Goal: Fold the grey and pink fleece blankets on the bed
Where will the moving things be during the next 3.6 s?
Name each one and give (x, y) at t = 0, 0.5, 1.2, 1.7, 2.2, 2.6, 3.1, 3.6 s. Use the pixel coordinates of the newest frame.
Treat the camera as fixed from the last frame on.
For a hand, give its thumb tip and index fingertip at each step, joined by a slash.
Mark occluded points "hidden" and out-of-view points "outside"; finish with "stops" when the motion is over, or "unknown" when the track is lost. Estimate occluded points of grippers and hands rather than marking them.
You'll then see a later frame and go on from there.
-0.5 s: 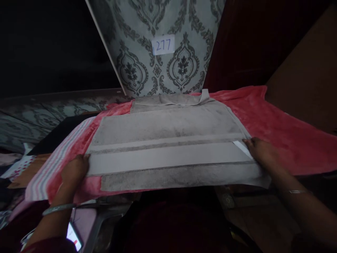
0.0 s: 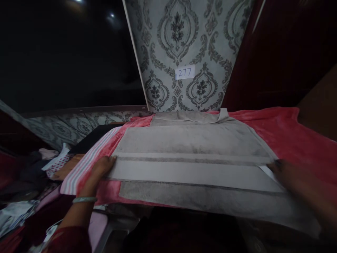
grey fleece blanket with pale stripes: (189, 155) (191, 156) (180, 153) (185, 158) (185, 155) (181, 153) (186, 155) (183, 157)

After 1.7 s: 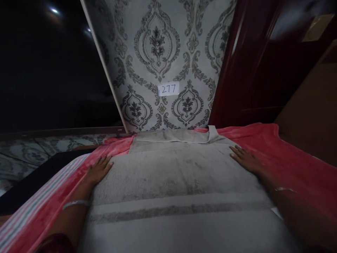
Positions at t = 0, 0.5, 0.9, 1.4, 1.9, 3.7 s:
grey fleece blanket with pale stripes: (176, 190) (177, 193) (173, 192) (178, 193) (175, 196) (169, 196)
right hand: (230, 154)/(228, 147) (227, 149)/(228, 144) (212, 171)/(209, 160) (228, 167)/(226, 156) (206, 180)/(203, 167) (227, 163)/(226, 153)

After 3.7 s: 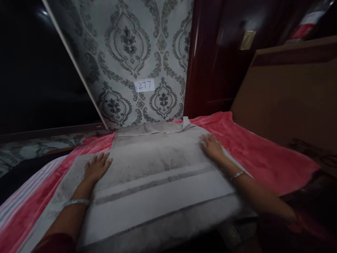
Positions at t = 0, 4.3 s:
grey fleece blanket with pale stripes: (153, 179) (180, 173)
left hand: (109, 158)/(109, 152) (151, 189)/(154, 179)
right hand: (196, 145)/(196, 138) (218, 157)/(217, 150)

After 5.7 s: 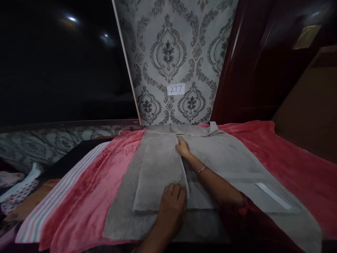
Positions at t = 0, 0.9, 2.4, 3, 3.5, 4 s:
left hand: (179, 198)/(185, 195) (185, 205)/(189, 203) (163, 145)/(165, 144) (164, 149)/(166, 144) (169, 185)/(169, 166) (169, 193)/(170, 172)
right hand: (177, 147)/(176, 136) (178, 141)/(178, 134) (156, 168)/(151, 157) (176, 241)/(157, 228) (168, 150)/(165, 143) (155, 153)/(150, 149)

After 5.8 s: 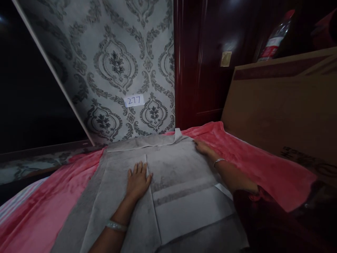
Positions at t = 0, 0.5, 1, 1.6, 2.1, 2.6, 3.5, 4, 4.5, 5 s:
grey fleece blanket with pale stripes: (158, 193) (159, 192) (156, 193) (145, 202) (140, 205) (136, 206) (140, 200) (138, 197) (138, 199) (137, 202)
left hand: (149, 174)/(146, 164) (149, 174)/(145, 164) (150, 173)/(146, 163) (140, 162)/(143, 165) (129, 166)/(133, 167) unknown
right hand: (197, 147)/(192, 141) (195, 143)/(197, 144) (217, 167)/(215, 165) (161, 166)/(153, 155) (125, 230)/(124, 199) (99, 245)/(98, 227) (160, 189)/(164, 174) (160, 203)/(164, 176) (164, 210)/(168, 180) (182, 209)/(169, 191)

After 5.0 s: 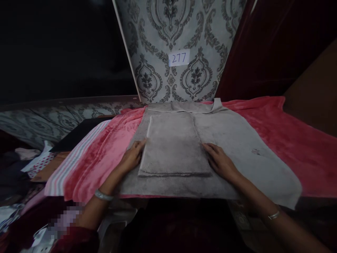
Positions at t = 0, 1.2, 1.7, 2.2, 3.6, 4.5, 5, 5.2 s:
left hand: (142, 153)/(146, 139) (155, 105)/(155, 110) (156, 121)/(157, 123) unknown
right hand: (210, 158)/(200, 144) (198, 98)/(197, 102) (196, 120)/(193, 122) (196, 146)/(200, 131) (208, 171)/(199, 153) (187, 176)/(181, 163) (193, 182)/(184, 164) (193, 161)/(183, 151)

